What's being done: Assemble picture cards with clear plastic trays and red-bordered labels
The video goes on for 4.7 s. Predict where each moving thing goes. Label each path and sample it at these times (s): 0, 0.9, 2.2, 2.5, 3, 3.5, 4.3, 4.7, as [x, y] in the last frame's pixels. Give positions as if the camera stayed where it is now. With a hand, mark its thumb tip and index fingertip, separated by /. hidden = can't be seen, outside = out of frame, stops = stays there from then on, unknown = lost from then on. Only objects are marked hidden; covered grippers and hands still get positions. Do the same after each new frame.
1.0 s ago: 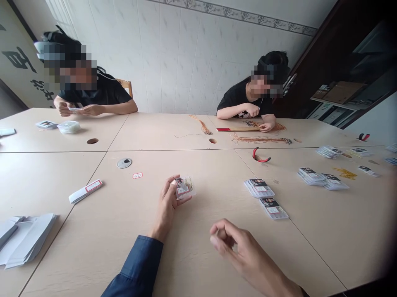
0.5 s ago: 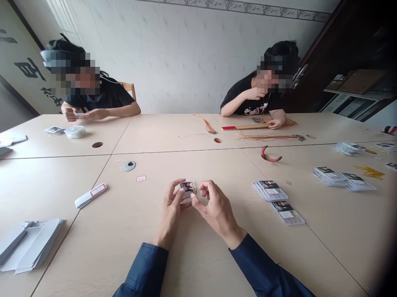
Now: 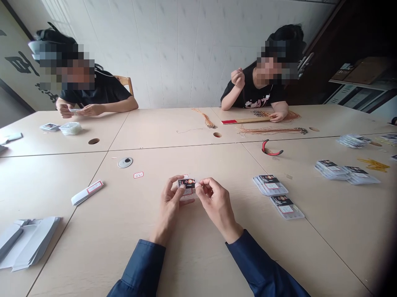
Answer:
left hand: [185, 185]/[184, 178] [190, 185]/[185, 180] [183, 184]/[186, 180] [183, 184]/[185, 180] [184, 185]/[185, 180] [192, 188]/[185, 180] [194, 188]/[188, 182] [185, 185]/[185, 181]

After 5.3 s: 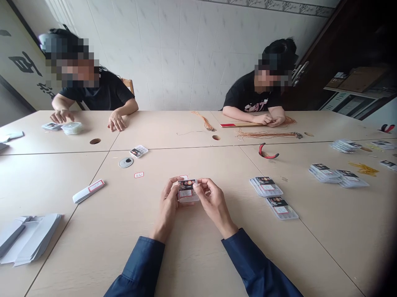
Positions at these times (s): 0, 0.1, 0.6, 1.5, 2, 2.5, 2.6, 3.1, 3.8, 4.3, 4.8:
clear plastic tray with picture card: [188, 191] [188, 191] [189, 191] [190, 188] [217, 198] [284, 211] [283, 209] [281, 209] [276, 207] stops
left hand: [180, 183]/[185, 180] [181, 183]/[185, 180] [181, 183]/[185, 180] [183, 183]/[185, 177] [184, 184]/[191, 180] [181, 184]/[189, 180] [181, 185]/[188, 181] [180, 186]/[187, 184] [161, 183]/[157, 196] [163, 184]/[162, 178] [155, 183]/[156, 173]
right hand: [195, 185]/[196, 185] [193, 187]/[196, 184] [199, 182]/[197, 185] [193, 194]/[199, 180] [213, 207]/[226, 189] [285, 218]/[304, 209] [281, 216]/[298, 205] [273, 214]/[288, 204] [287, 220]/[288, 223] [276, 222]/[277, 213] [255, 226]/[268, 198]

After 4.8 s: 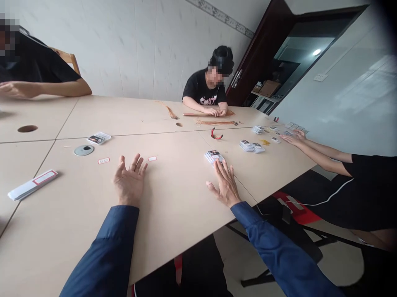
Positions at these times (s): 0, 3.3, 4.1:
clear plastic tray with picture card: [99, 139] [147, 166] [168, 178]
left hand: [126, 161]/[124, 155] [142, 176]/[135, 151] outside
right hand: [208, 182]/[215, 161] [184, 178]/[182, 172] [171, 171]/[171, 175]

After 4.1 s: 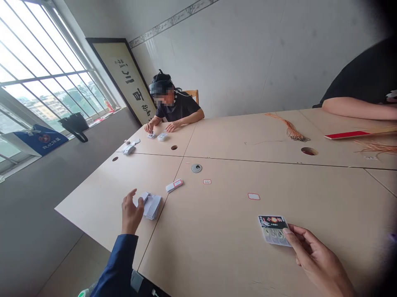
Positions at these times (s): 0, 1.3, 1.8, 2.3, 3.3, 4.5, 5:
clear plastic tray with picture card: [275, 230] [271, 231] [269, 228] [270, 230] [264, 197] [269, 207] [269, 211]
red-bordered label on white backing strip: [175, 185] [175, 185] [176, 184] [173, 179] hidden [289, 206] [281, 205]
left hand: [141, 196]/[138, 189] [174, 186]/[172, 182] [179, 183]/[175, 184] [176, 177]/[172, 179] unknown
right hand: [285, 229]/[281, 228] [282, 231]/[279, 230] [283, 229]/[278, 228] [282, 230]/[278, 230] [273, 198]/[267, 197] [291, 199]/[283, 192] [280, 201]/[276, 193]

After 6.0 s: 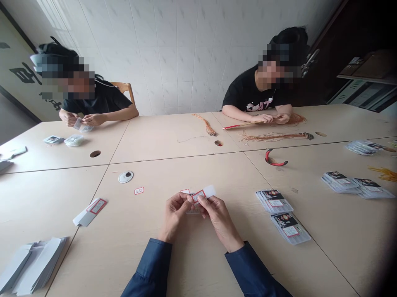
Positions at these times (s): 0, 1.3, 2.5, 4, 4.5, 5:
red-bordered label on white backing strip: [203, 194] [193, 191] [190, 193] [192, 193] [195, 193] [200, 193]

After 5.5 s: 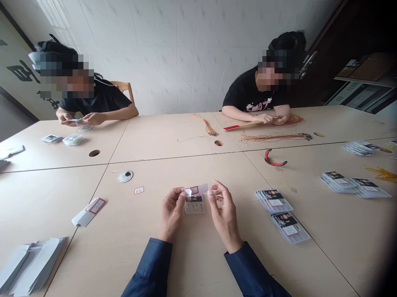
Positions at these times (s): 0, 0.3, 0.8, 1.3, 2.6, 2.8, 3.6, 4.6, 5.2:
clear plastic tray with picture card: [195, 205] [195, 205] [194, 203] [180, 187] [178, 190] [177, 191] [178, 193] [180, 193] [182, 193]
red-bordered label on white backing strip: [196, 190] [205, 190] [217, 187] [213, 188] [207, 194] [207, 194] [207, 194] [208, 192] [205, 195]
left hand: [185, 192]/[188, 193] [187, 196]/[189, 191] [196, 211]/[190, 192] [185, 196]/[172, 179] [180, 193]/[174, 182] [182, 193]/[174, 182] [177, 188]/[175, 182] [178, 189]/[177, 181] [184, 192]/[179, 180]
right hand: [209, 192]/[211, 183] [211, 190]/[208, 192] [220, 187]/[221, 187] [215, 188]/[218, 188] [209, 194]/[210, 192] [209, 194]/[210, 192] [210, 193]/[210, 192] [209, 192]/[211, 190] [205, 195]/[206, 196]

